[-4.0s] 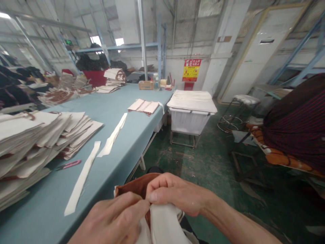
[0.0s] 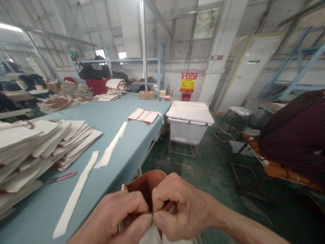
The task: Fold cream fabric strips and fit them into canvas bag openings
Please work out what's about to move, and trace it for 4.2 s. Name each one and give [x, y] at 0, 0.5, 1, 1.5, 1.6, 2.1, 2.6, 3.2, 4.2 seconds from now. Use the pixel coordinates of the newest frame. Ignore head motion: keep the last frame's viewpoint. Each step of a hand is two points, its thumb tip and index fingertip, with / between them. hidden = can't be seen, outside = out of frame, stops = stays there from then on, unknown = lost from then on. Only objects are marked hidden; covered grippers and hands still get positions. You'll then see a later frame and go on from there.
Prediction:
cream canvas bag with brown lining: [152, 216] [156, 218] [156, 212] [144, 215] [140, 218] [135, 222] [133, 226] [128, 229] [131, 223]
left hand: [149, 210]/[134, 231] [141, 196]/[138, 217] [145, 204]/[133, 218] [140, 216]/[135, 231] [139, 216]/[133, 231] [131, 212]/[123, 222] [129, 210]/[120, 223] [124, 210]/[115, 221] [124, 208]/[119, 221]
right hand: [159, 216]/[171, 215] [170, 179]/[181, 186] [162, 181]/[170, 188] [136, 219]/[151, 215] [132, 221]/[148, 217] [124, 220]/[142, 209] [135, 211]/[138, 209] [134, 207]/[135, 211] [137, 208]/[137, 210]

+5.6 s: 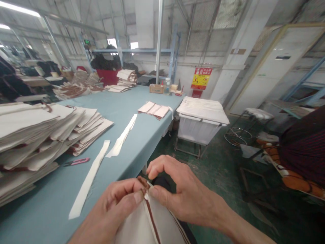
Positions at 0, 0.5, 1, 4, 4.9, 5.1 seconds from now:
cream canvas bag with brown lining: [150, 220] [145, 216] [147, 226] [149, 199] [162, 211] [160, 211]
pink thread snips: [77, 163] [77, 163] [77, 163] [168, 185] [171, 186] [167, 187]
left hand: [147, 189]/[138, 209] [143, 189]/[142, 206] [157, 211]/[145, 221] [149, 177]/[144, 191] [162, 181]/[150, 198] [158, 184]/[147, 200]
right hand: [152, 190]/[153, 187] [153, 210]/[157, 211] [156, 223]/[161, 226] [161, 187]/[164, 194] [168, 181]/[168, 195] [166, 184]/[167, 198]

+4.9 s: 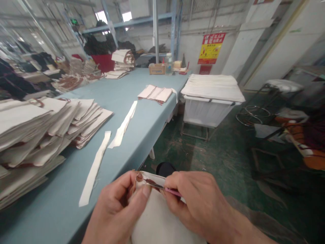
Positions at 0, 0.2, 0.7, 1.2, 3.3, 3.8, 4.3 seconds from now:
cream canvas bag with brown lining: [158, 218] [156, 217] [150, 215] [144, 216] [139, 206] stops
pink thread snips: [168, 190] [162, 191] [158, 186] [150, 195] [157, 190] [155, 192] [158, 195]
left hand: [157, 182]/[145, 199] [154, 184]/[142, 201] [151, 187]/[144, 201] [134, 181]/[131, 206] [140, 187]/[143, 202] unknown
right hand: [165, 181]/[166, 197] [162, 187]/[164, 201] [148, 186]/[162, 196] [154, 188]/[155, 203] [158, 185]/[161, 198] [147, 195]/[162, 198] [154, 192]/[162, 202]

